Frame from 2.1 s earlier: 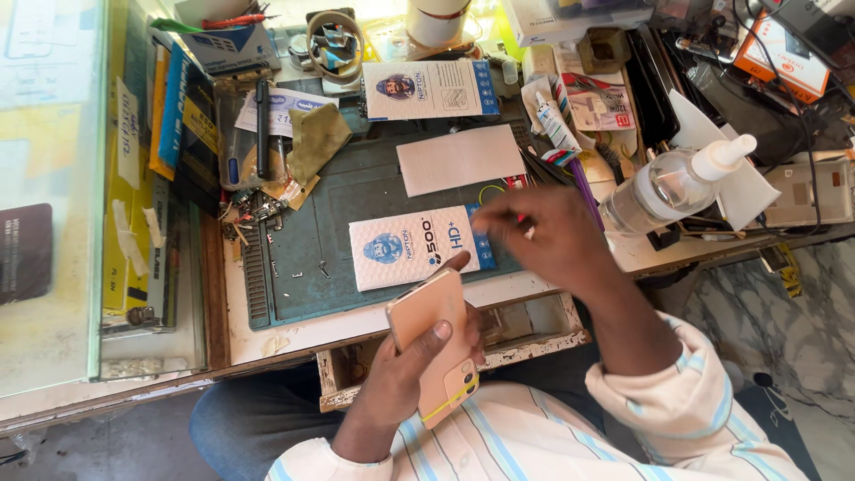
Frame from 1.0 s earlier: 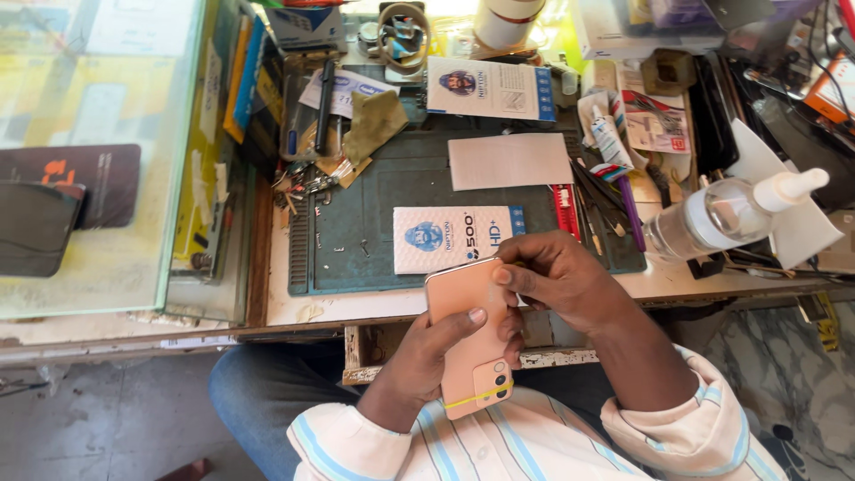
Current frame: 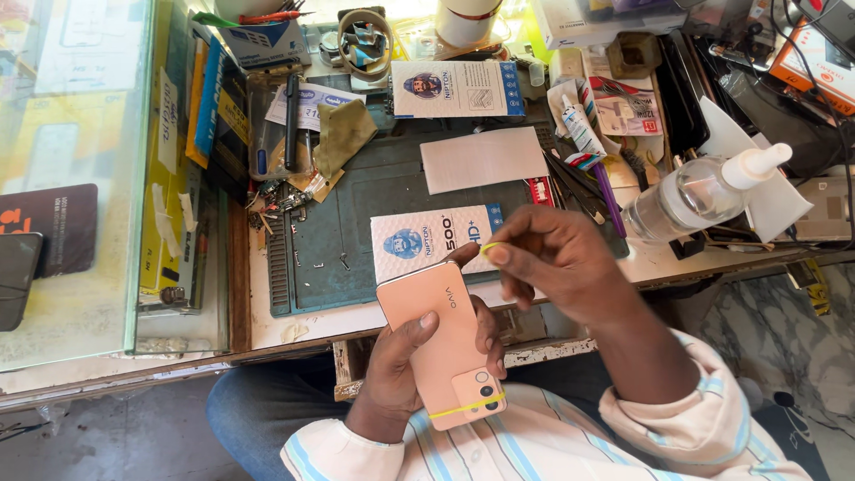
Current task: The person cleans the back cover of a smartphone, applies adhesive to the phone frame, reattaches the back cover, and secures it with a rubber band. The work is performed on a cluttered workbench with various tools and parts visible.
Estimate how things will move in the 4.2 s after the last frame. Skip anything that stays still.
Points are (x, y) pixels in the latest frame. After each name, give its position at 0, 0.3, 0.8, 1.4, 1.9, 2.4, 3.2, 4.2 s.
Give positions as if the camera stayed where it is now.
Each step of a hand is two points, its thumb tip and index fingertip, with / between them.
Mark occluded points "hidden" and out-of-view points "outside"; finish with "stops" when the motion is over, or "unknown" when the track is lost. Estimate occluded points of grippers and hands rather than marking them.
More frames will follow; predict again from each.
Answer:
peach Vivo smartphone: (441, 343) (441, 345) (451, 304) (407, 317) (409, 328) (481, 307) (458, 310) (444, 302)
yellow-green rubber band: (489, 249) (462, 260) (438, 318) (457, 324) (510, 241) (443, 314) (537, 239) (453, 274)
left hand: (426, 317)/(472, 256) (430, 321)/(475, 290) (465, 317)/(450, 249) (435, 307)/(443, 270) (433, 330)/(453, 270) (472, 358)/(473, 257) (491, 337)/(496, 267) (468, 307)/(480, 243)
right hand: (499, 253)/(494, 252) (477, 260)/(475, 262) (449, 359)/(451, 344) (524, 363)/(534, 349) (697, 183)/(610, 191) outside/(426, 361) (720, 185)/(559, 168) (509, 256)/(514, 244)

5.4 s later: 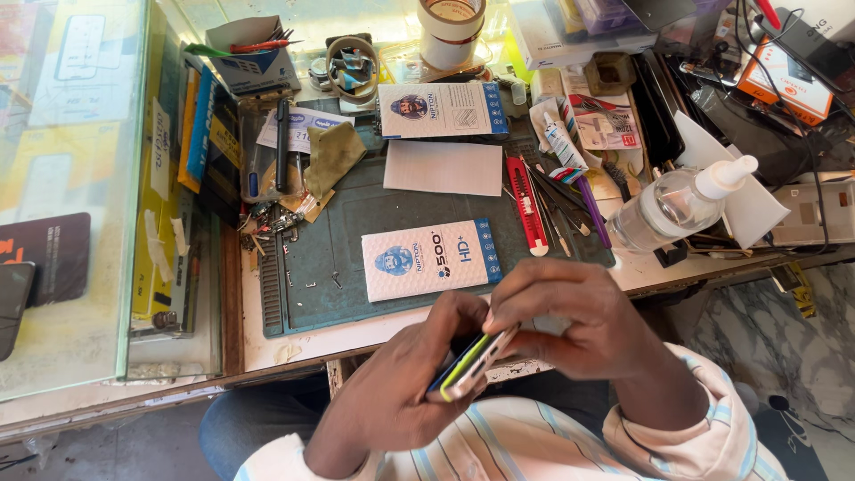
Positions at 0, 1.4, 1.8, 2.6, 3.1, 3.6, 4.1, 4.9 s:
peach Vivo smartphone: (465, 363) (451, 353) (452, 353) (439, 279) (434, 278) (436, 281) (443, 290) (444, 299)
yellow-green rubber band: (464, 365) (459, 348) (460, 348) (465, 280) (465, 278) (465, 281) (456, 290) (454, 301)
white foam sleeve: (444, 167) (340, 200) stops
small SIM card tray: hidden hidden hidden (501, 287) (497, 292) (498, 301) (485, 309) (481, 326)
left hand: (478, 382)/(484, 319) (449, 387)/(451, 308) (446, 384)/(450, 306) (441, 310)/(445, 230) (435, 298)/(445, 231) (433, 310)/(444, 233) (451, 312)/(448, 240) (447, 324)/(453, 254)
right hand: (499, 356)/(491, 321) (403, 197)/(400, 180) (409, 191)/(410, 180) (519, 300)/(510, 273) (511, 309)/(508, 285) (520, 306)/(502, 287) (510, 324)/(497, 283) (493, 332)/(481, 312)

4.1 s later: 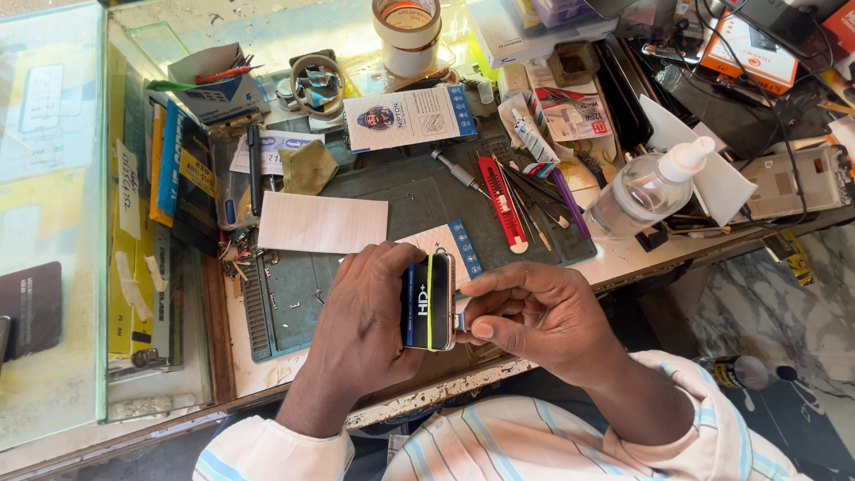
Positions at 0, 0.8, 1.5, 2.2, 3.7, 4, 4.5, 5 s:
peach Vivo smartphone: (417, 303) (421, 311) (420, 317) (421, 317) (417, 322) (414, 320) (415, 318) (406, 298)
yellow-green rubber band: (430, 302) (432, 313) (432, 317) (438, 318) (433, 325) (434, 325) (433, 319) (428, 298)
small SIM card tray: (461, 318) (454, 337) (452, 338) (462, 342) (456, 357) hidden hidden hidden
left hand: (429, 324)/(415, 253) (427, 336)/(426, 266) (427, 340)/(430, 270) (441, 346)/(435, 265) (432, 330)/(429, 272) (425, 334)/(431, 273) (416, 331)/(428, 268) (404, 330)/(416, 248)
right hand: (487, 331)/(471, 291) (468, 341)/(451, 324) (471, 343)/(454, 329) (475, 343)/(468, 327) (472, 360)/(472, 342) (471, 354)/(473, 341) (471, 347)/(474, 333) (472, 333)/(463, 321)

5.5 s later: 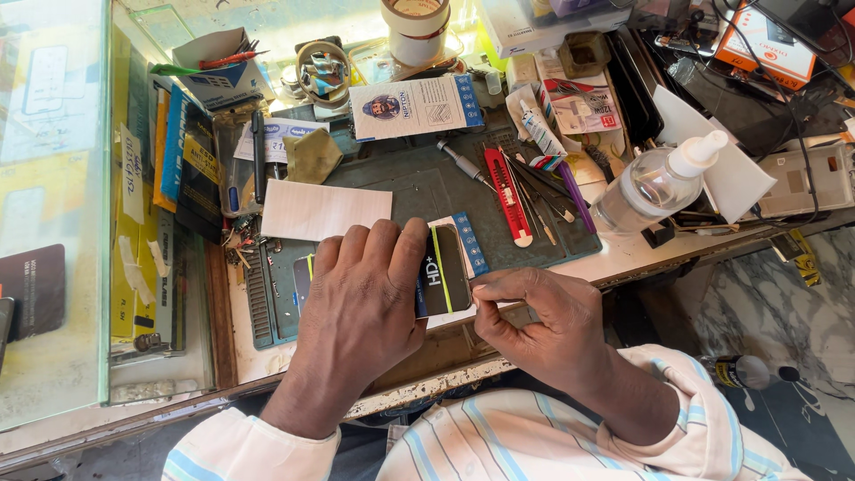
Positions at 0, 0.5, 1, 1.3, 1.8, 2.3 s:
peach Vivo smartphone: (401, 275) (399, 273) (395, 279) (402, 268) (419, 283) (410, 300)
yellow-green rubber band: (442, 270) (444, 267) (457, 277) (466, 269) (456, 276) (431, 293)
left hand: (410, 307)/(414, 223) (412, 303)/(413, 221) (421, 283)/(437, 223) (431, 289)/(450, 218) (394, 334)/(393, 242) (407, 329)/(390, 267)
right hand: (477, 303)/(488, 291) (485, 299)/(494, 288) (465, 293)/(449, 260) (467, 287)/(456, 257) (481, 296)/(471, 258) (612, 211)/(682, 143)

